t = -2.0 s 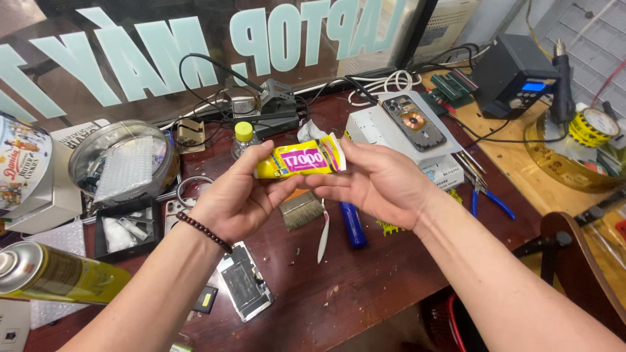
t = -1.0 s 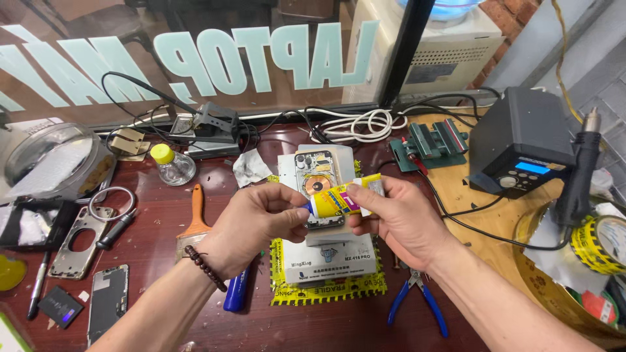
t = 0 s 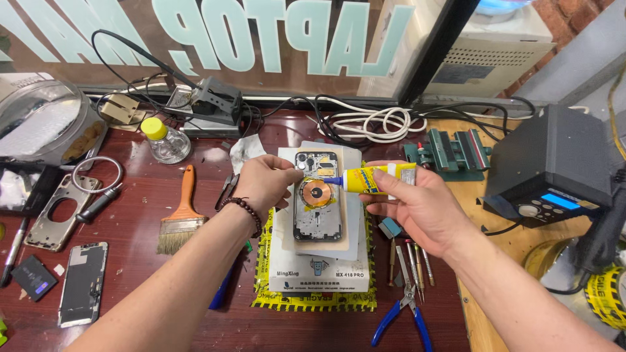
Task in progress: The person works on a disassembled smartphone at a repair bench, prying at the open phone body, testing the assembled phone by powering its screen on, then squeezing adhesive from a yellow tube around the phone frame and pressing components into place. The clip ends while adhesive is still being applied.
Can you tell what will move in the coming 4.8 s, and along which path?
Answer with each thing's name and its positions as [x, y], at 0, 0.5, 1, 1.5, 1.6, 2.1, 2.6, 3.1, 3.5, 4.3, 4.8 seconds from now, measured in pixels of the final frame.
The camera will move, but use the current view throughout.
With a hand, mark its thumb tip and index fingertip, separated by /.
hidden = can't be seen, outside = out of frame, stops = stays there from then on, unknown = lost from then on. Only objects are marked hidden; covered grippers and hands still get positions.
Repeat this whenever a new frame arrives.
yellow T7000 adhesive tube: [379, 179] [380, 158] [387, 159] [347, 138] [341, 137] [357, 137] [333, 132] [330, 132] [333, 131] [356, 135] [367, 147]
left hand: [301, 173]/[293, 173] [302, 173]/[290, 180] [304, 175]/[294, 177] [305, 132]/[305, 145] [292, 130]/[293, 158] [284, 165]/[287, 184] [312, 194]/[308, 193] [314, 185]/[303, 196] [315, 189]/[304, 196] [315, 192]/[306, 199] [316, 194]/[306, 198]
right hand: [381, 175]/[368, 169] [385, 149]/[375, 151] [392, 152]/[381, 153] [353, 132]/[338, 135] [349, 132]/[334, 125] [356, 135]/[351, 130] [327, 132]/[326, 125] [323, 132]/[322, 125] [327, 129]/[325, 124] [351, 133]/[353, 129] [363, 145]/[369, 139]

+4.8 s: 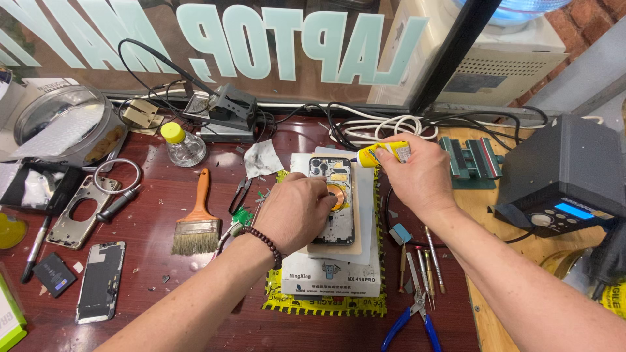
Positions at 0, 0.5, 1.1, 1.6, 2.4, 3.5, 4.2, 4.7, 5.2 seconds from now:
yellow T7000 adhesive tube: [382, 154] [383, 170] [380, 193] [381, 220] [379, 249] [350, 228] [384, 225] [366, 211] [335, 216]
small blue tube cap: hidden hidden [324, 202] [326, 203] [326, 204] hidden hidden [291, 174] [272, 187]
left hand: [334, 198]/[323, 202] [330, 201]/[324, 196] [322, 204]/[317, 201] [321, 206]/[319, 198] [322, 206]/[318, 200] [318, 201]/[315, 190] [320, 201]/[319, 192] [286, 172]/[292, 182] [264, 181]/[274, 194]
right hand: [379, 152]/[385, 145] [380, 168]/[387, 160] [378, 191]/[384, 183] [378, 217]/[383, 205] [375, 247]/[380, 234] [343, 229]/[348, 219] [376, 226]/[375, 220] [361, 213]/[361, 203] [327, 219]/[327, 209]

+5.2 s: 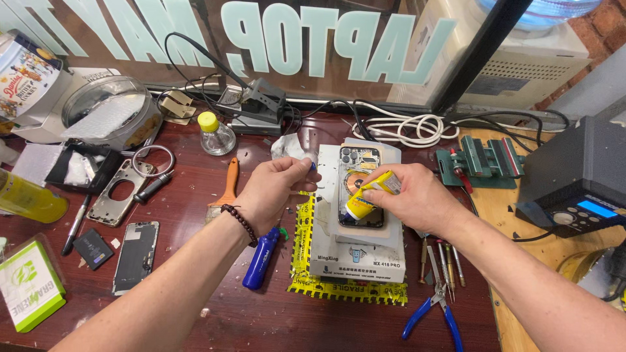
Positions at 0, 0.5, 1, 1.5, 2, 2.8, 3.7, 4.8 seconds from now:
yellow T7000 adhesive tube: [373, 195] [369, 184] [369, 167] [368, 154] [367, 142] [364, 123] [383, 120] [403, 133]
small blue tube cap: [313, 166] [313, 174] [318, 172] [324, 168] [327, 164] [328, 165] [330, 163] [336, 161]
left hand: [307, 160]/[314, 174] [309, 167]/[315, 179] [314, 165]/[320, 180] [320, 161]/[326, 174] [322, 158]/[329, 168] [325, 159]/[332, 171] [326, 158]/[331, 172] [332, 155]/[336, 173]
right hand: [366, 196]/[364, 189] [364, 183]/[363, 177] [365, 167]/[366, 160] [363, 154]/[365, 152] [361, 142]/[362, 138] [358, 125]/[360, 118] [378, 119]/[381, 115] [398, 133]/[401, 127]

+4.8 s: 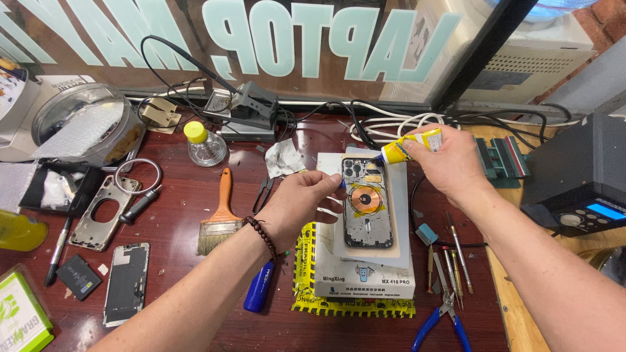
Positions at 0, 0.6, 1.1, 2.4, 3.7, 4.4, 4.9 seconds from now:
yellow T7000 adhesive tube: [411, 146] [419, 153] [425, 157] [403, 154] [383, 152] [370, 145] [381, 147]
right hand: [406, 146]/[409, 139] [415, 152]/[416, 145] [421, 156]/[421, 149] [398, 154]/[400, 147] [380, 149]/[383, 141] [367, 143]/[368, 133] [378, 143]/[380, 134]

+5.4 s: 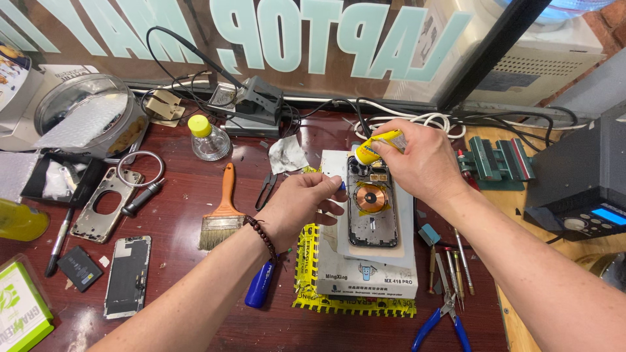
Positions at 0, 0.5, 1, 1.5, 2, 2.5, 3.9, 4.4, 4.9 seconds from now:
yellow T7000 adhesive tube: [379, 148] [388, 148] [377, 146] [380, 158] [384, 159] [391, 167] [391, 174] [390, 194] [395, 205]
small blue tube cap: [342, 186] [342, 187] [341, 187] [342, 187] [342, 190] [341, 188] [332, 187] [329, 187] [335, 190]
right hand: [376, 146]/[378, 136] [385, 145]/[387, 136] [372, 143]/[375, 133] [378, 155]/[379, 146] [381, 157]/[384, 147] [390, 163]/[394, 154] [388, 172]/[392, 162] [389, 190]/[391, 179] [394, 203]/[396, 192]

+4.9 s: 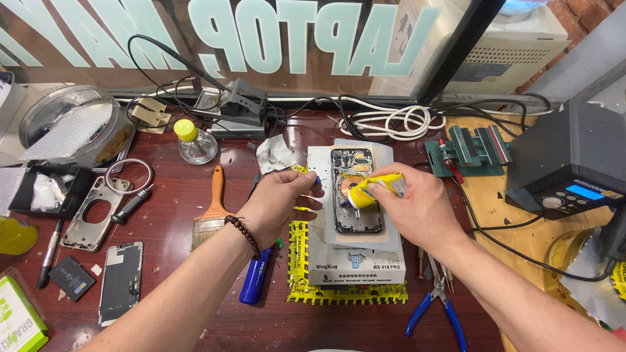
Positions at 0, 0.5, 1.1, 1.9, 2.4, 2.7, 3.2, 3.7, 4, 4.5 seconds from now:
yellow T7000 adhesive tube: [374, 190] [383, 194] [382, 209] [386, 202] [390, 203] [392, 193] [410, 202] [416, 189] [420, 193] [409, 204]
small blue tube cap: [317, 180] [319, 182] [323, 183] [325, 187] [329, 185] stops
left hand: [312, 175]/[318, 193] [316, 177]/[319, 193] [317, 177]/[321, 194] [319, 181]/[324, 198] [325, 178]/[328, 196] stops
right hand: [372, 188]/[374, 178] [379, 190]/[381, 181] [377, 205]/[378, 193] [384, 201]/[388, 192] [387, 200]/[388, 190] [388, 190]/[389, 181] [405, 197]/[405, 190] [413, 187]/[415, 178] [416, 189]/[416, 180] [404, 201]/[406, 191]

